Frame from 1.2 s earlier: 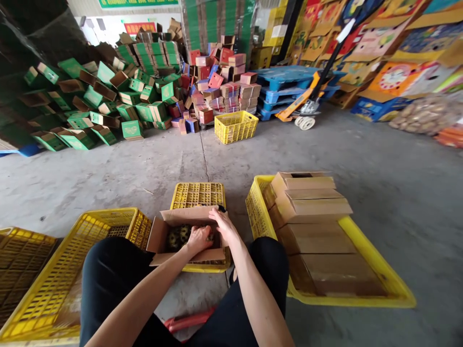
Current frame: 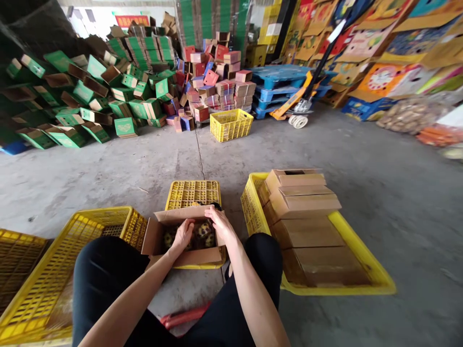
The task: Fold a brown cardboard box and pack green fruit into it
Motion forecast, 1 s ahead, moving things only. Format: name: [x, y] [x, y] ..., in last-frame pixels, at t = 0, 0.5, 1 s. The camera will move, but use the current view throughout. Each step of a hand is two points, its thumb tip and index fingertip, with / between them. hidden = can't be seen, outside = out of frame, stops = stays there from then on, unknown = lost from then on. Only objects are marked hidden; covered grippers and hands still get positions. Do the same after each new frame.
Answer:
green fruit with dark spots: [208, 239] [208, 239] [199, 234]
left hand: [194, 225]/[197, 222] [196, 240]/[195, 234] [190, 223]/[192, 224]
right hand: [212, 203]/[203, 210] [210, 203]/[203, 211] [194, 225]/[194, 218]

